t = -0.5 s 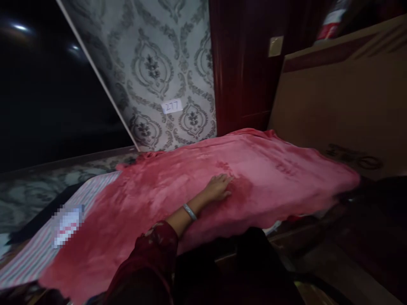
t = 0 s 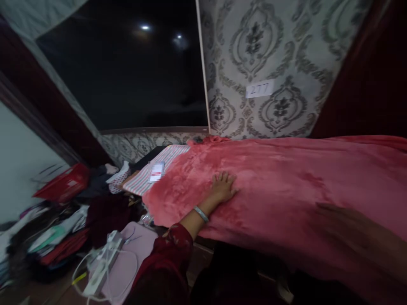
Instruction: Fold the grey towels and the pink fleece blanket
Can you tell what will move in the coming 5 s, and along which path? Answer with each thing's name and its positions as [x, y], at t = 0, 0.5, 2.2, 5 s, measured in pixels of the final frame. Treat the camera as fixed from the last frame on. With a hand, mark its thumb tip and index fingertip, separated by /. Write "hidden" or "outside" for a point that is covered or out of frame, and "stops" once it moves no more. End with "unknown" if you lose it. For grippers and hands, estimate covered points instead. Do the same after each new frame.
pink fleece blanket: [286, 199] [261, 185] [260, 173] [254, 166]
left hand: [240, 190]/[235, 176] [231, 189]/[225, 176] [182, 147]/[179, 146] [210, 152]/[206, 153]

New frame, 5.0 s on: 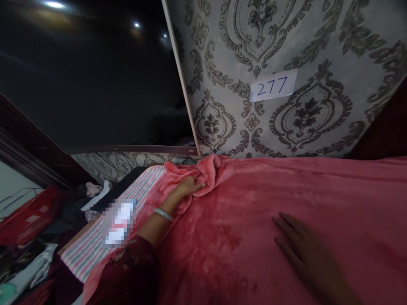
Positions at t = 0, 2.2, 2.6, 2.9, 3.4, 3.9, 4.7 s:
pink fleece blanket: [280, 230] [275, 238] [276, 247] [277, 256] [274, 260] [265, 245] [263, 243]
left hand: [203, 183]/[198, 183] [153, 194]/[150, 194] unknown

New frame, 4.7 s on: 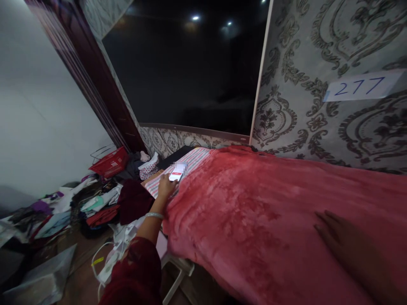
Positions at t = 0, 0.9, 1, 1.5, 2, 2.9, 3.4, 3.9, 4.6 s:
pink fleece blanket: [296, 227] [302, 234] [303, 232] [303, 235] [310, 234] [314, 238] [310, 238] [324, 246] [378, 275]
left hand: [175, 181]/[171, 177] [185, 197]/[185, 202] [178, 196]/[175, 200] [165, 193]/[163, 196] [193, 168]/[193, 167] [222, 197]/[217, 190] [177, 178]/[178, 178] [184, 203]/[190, 196] [166, 193]/[164, 193]
right hand: [319, 223]/[316, 213] [318, 224]/[316, 213] [318, 223]/[315, 213] [318, 222]/[315, 213] [317, 222]/[313, 212] [317, 222]/[313, 212] [315, 222]/[312, 211] [317, 222]/[313, 211] [344, 287]/[322, 263]

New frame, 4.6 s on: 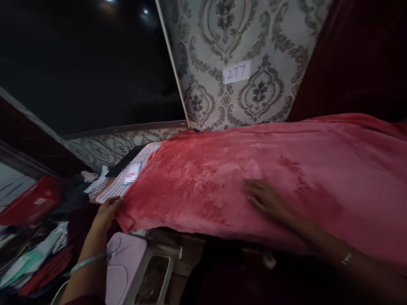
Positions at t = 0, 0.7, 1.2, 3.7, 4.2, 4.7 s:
pink fleece blanket: [267, 182] [249, 183] [258, 171] [262, 168] [262, 170] [267, 174]
left hand: [122, 198]/[121, 199] [231, 163]/[226, 152] [233, 161]/[230, 153] unknown
right hand: [250, 194]/[242, 189] [282, 190]/[280, 176] outside outside outside outside

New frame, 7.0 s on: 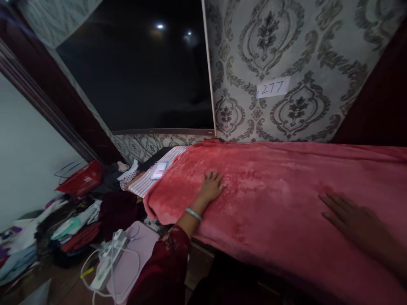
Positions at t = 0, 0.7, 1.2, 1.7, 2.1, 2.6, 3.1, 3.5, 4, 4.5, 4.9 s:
pink fleece blanket: [289, 203] [282, 202] [278, 203] [274, 204] [271, 205] [262, 206] [257, 201] [253, 202] [263, 204] [278, 207] [261, 200]
left hand: [225, 185]/[223, 176] [183, 166]/[183, 163] [177, 159]/[177, 161] unknown

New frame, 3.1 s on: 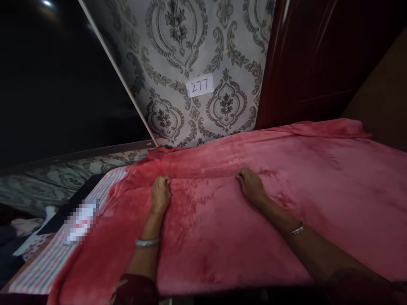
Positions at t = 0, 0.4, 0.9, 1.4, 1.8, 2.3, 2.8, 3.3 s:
pink fleece blanket: [219, 208] [217, 210] [225, 207] [237, 206] [223, 205] [216, 204] [213, 201] [217, 207]
left hand: [167, 181]/[168, 184] [171, 183]/[172, 186] [183, 191]/[177, 195] [155, 194]/[157, 195] [144, 185]/[143, 186] [141, 184]/[139, 186] [142, 184]/[142, 185] [150, 186]/[150, 187]
right hand: [237, 175]/[235, 180] [233, 179]/[234, 184] [230, 191]/[236, 193] [231, 191]/[235, 192] [267, 178]/[265, 173] [278, 174]/[273, 165] [274, 171]/[270, 167] [293, 162]/[290, 163]

